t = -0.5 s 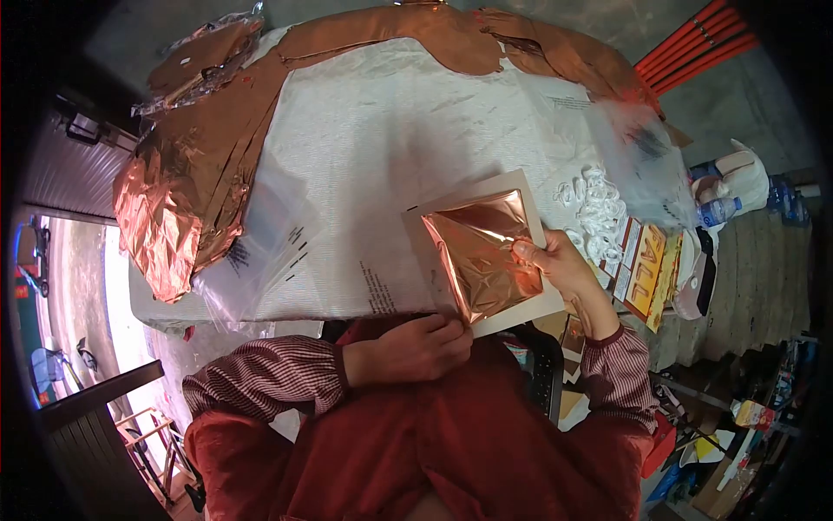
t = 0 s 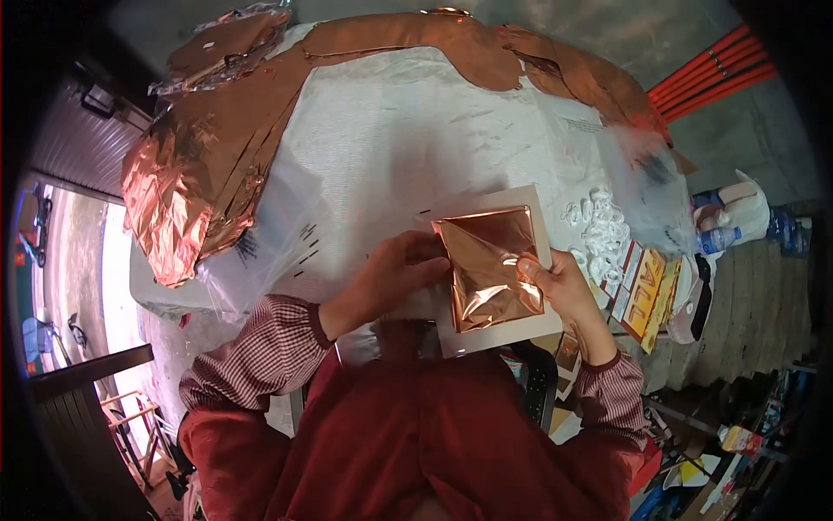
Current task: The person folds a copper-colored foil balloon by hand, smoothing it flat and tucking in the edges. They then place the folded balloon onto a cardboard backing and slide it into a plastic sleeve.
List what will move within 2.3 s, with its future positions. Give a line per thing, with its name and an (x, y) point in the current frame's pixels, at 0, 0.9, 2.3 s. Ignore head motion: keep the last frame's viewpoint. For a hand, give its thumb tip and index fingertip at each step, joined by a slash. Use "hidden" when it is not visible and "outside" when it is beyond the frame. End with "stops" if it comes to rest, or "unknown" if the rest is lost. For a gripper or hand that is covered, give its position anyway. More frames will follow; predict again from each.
folded copper foil balloon: (491, 267) (480, 238) (484, 243)
cardboard backing sheet: (495, 274) (479, 251) (475, 250)
left hand: (444, 262)/(438, 243) (449, 229)/(449, 219) (441, 193)/(435, 187)
right hand: (518, 264)/(511, 264) (506, 236)/(501, 241) (497, 235)/(490, 237)

